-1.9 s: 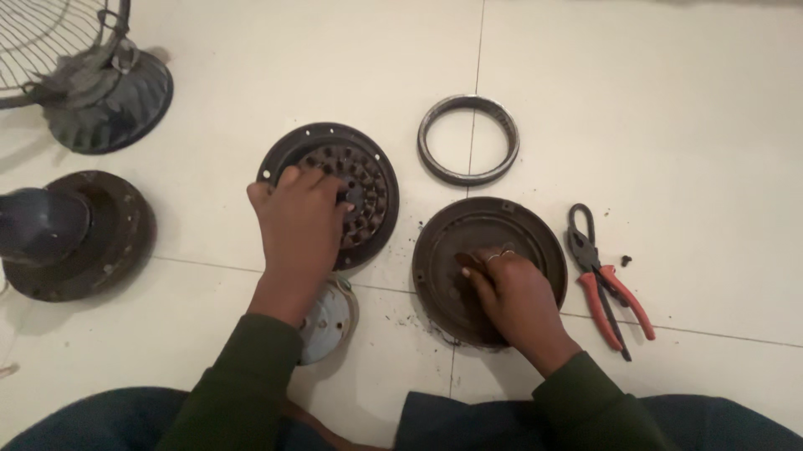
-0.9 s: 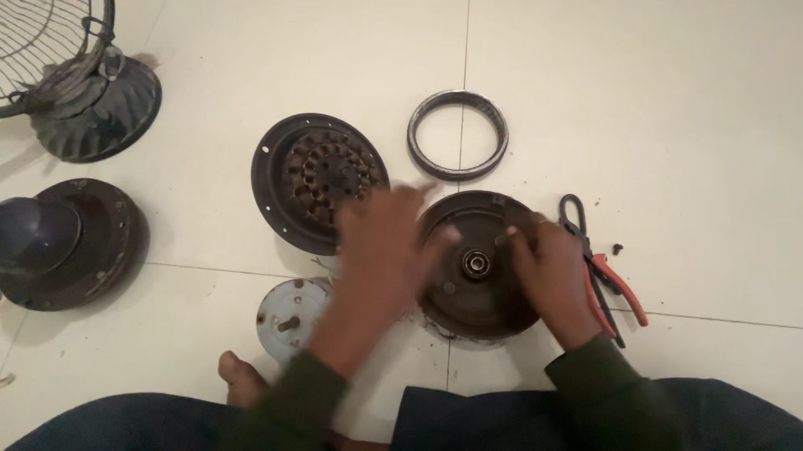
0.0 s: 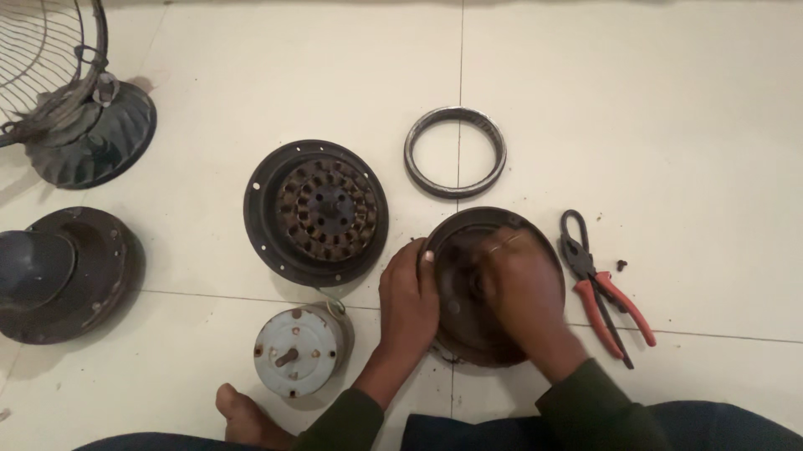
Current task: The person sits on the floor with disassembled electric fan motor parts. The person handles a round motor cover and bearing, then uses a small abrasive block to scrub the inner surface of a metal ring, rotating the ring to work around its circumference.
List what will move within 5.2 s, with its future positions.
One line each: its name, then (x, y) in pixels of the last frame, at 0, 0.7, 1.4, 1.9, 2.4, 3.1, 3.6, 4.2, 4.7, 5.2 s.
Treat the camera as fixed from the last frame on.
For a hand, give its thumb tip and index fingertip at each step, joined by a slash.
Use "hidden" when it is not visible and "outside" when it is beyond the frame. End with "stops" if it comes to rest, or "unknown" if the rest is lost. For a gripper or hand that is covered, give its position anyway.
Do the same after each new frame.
right hand: (483, 260)/(478, 250) (472, 285)/(471, 275) (456, 298)/(455, 288) (476, 282)/(471, 273) (500, 313)/(498, 313) (499, 279)/(496, 277) (507, 301)/(505, 299) (481, 293)/(478, 288) (495, 276)/(495, 276) (502, 286)/(504, 285)

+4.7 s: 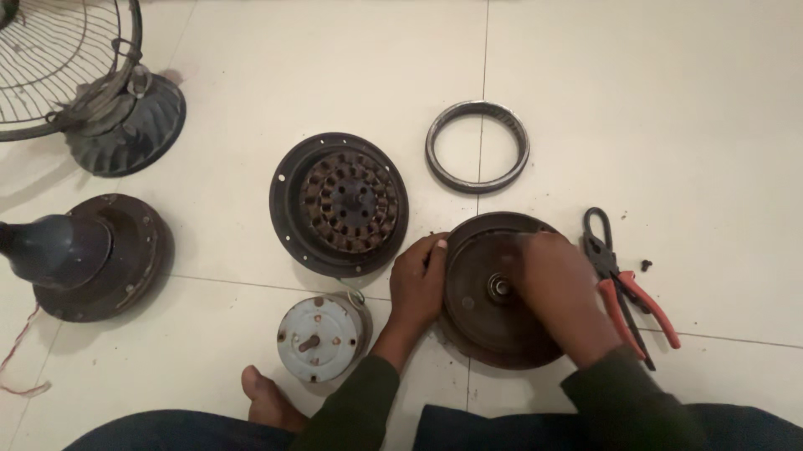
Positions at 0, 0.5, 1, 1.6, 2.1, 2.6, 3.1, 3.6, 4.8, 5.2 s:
round dark motor cover with bearing: (509, 289) (509, 288) (513, 286) (507, 285) (506, 286) (507, 285) (503, 279) (519, 286) (450, 224) (504, 232)
small brown abrasive block: hidden hidden (477, 307) (512, 247) hidden hidden hidden (610, 246) (544, 227) (719, 228)
left hand: (440, 242)/(447, 236) (440, 241)/(446, 235) (444, 238)/(449, 234) (438, 237)/(443, 233) (437, 237)/(440, 233) (437, 235)/(443, 233) (447, 236)/(441, 233) (461, 245)/(464, 235) (357, 203)/(380, 218) (424, 202)/(446, 219)
right hand: (512, 273)/(512, 272) (519, 283)/(521, 282) (493, 302)/(496, 302) (507, 275)/(512, 275) (500, 289)/(514, 295) (487, 299)/(497, 300) (496, 290)/(502, 282) (627, 255)/(614, 242) (564, 218)/(552, 216) (718, 233)/(706, 224)

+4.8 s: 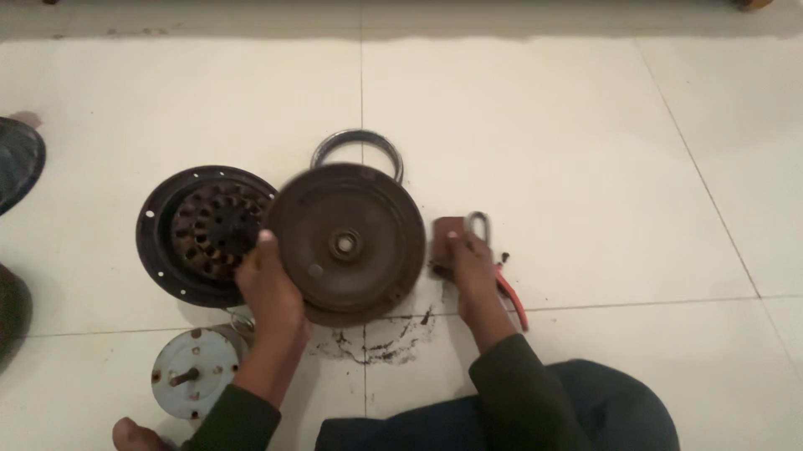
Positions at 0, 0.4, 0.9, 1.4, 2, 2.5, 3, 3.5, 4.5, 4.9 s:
round dark motor cover with bearing: (345, 243) (402, 246) (445, 205) (456, 198) (464, 188) stops
metal rotor ring: (358, 160) (358, 160) (358, 160) (358, 160) (358, 160) (367, 241) (381, 338) (400, 327) (397, 335) (401, 334)
small brown abrasive block: (448, 238) (577, 222) (623, 244) (571, 236) (423, 287) (454, 305) (463, 267) (424, 273) (457, 275) hidden
left hand: (263, 235)/(290, 248) (335, 227)/(359, 241) (376, 203)/(389, 218) (398, 191)/(396, 206) (372, 229)/(358, 193) (394, 270)/(399, 256) (364, 286)/(384, 299) (360, 279)/(412, 282) (431, 314)/(459, 288) (422, 306)/(449, 290)
right hand: (462, 229)/(454, 228) (576, 226)/(568, 220) (634, 254)/(623, 244) (573, 241)/(564, 236) (433, 300)/(440, 295) (464, 308)/(471, 308) (459, 274)/(459, 258) (427, 278)/(430, 262) (472, 317)/(455, 282) (470, 313)/(458, 288)

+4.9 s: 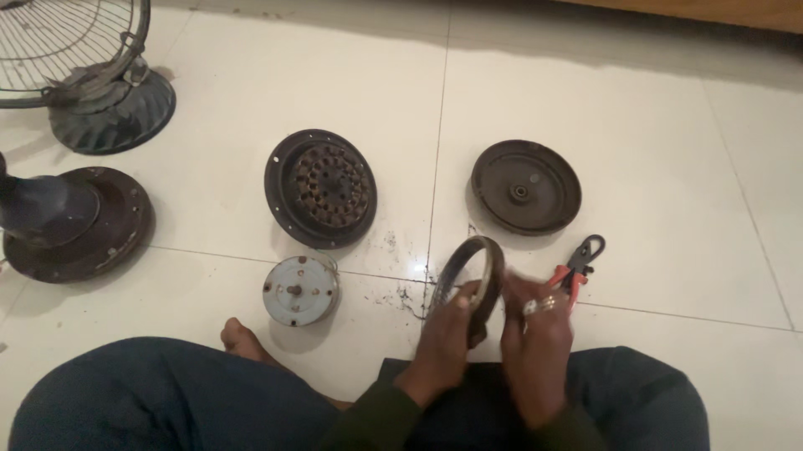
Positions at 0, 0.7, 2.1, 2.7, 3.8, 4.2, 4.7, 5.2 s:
metal rotor ring: (467, 294) (462, 293) (441, 292) (466, 309) (449, 301) stops
small brown abrasive block: hidden hidden (475, 290) hidden hidden hidden (489, 266) hidden
left hand: (461, 294)/(485, 286) (474, 311)/(469, 337) (483, 331)/(473, 324) (499, 369)/(487, 362) (496, 342)/(480, 344) (498, 349)/(482, 347) (497, 355)/(478, 353) (495, 348)/(476, 346)

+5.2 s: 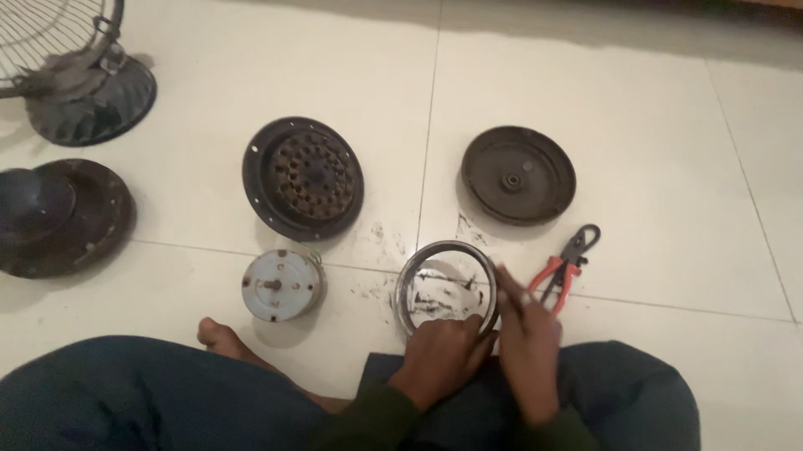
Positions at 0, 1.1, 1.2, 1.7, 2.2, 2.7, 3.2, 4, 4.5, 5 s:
metal rotor ring: (447, 293) (444, 291) (444, 293) (401, 288) (405, 282) (426, 283) (431, 279) (408, 294) (430, 275) (429, 284)
small brown abrasive block: hidden (504, 273) (507, 274) (461, 290) (476, 297) (483, 296) (488, 277) (455, 270) (480, 249) (475, 252)
left hand: (490, 340)/(472, 337) (486, 345)/(473, 332) (468, 304)/(475, 295) (392, 231)/(445, 244) (418, 236)/(445, 275) (459, 325)/(452, 313) (477, 313)/(469, 310) (457, 271)/(469, 303) (477, 312)/(471, 303) (473, 325)/(456, 320)
right hand: (497, 289)/(496, 263) (500, 286)/(484, 271) (501, 284)/(487, 267) (473, 296)/(459, 280) (490, 300)/(481, 287) (486, 297)/(488, 275) (488, 277)/(483, 256) (468, 279)/(465, 252) (485, 280)/(479, 255) (479, 279)/(481, 257)

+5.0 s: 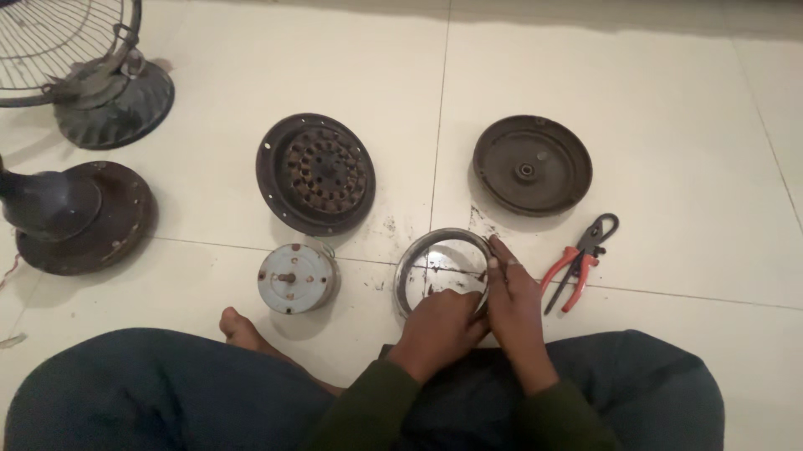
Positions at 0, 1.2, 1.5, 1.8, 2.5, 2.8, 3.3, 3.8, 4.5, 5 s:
metal rotor ring: (444, 278) (451, 276) (443, 264) (458, 272) (464, 284) (457, 285) (450, 271) (441, 269) (427, 292) (414, 274)
small brown abrasive block: (489, 246) (487, 233) (491, 234) (496, 235) (506, 238) (489, 229) (493, 239) (481, 253) (461, 274) hidden
left hand: (489, 319)/(471, 314) (497, 323)/(481, 316) (492, 307)/(479, 302) (501, 315)/(485, 309) (501, 335)/(486, 327) (497, 333)/(480, 325) (495, 323)/(485, 316) (488, 310)/(479, 306) (409, 229)/(458, 248) (401, 216)/(438, 240)
right hand: (494, 272)/(496, 250) (499, 263)/(498, 238) (501, 269)/(504, 243) (508, 267)/(513, 243) (508, 260)/(504, 236) (500, 258)/(495, 238) (498, 264)/(494, 239) (500, 264)/(488, 242) (479, 293)/(470, 261) (467, 312)/(459, 279)

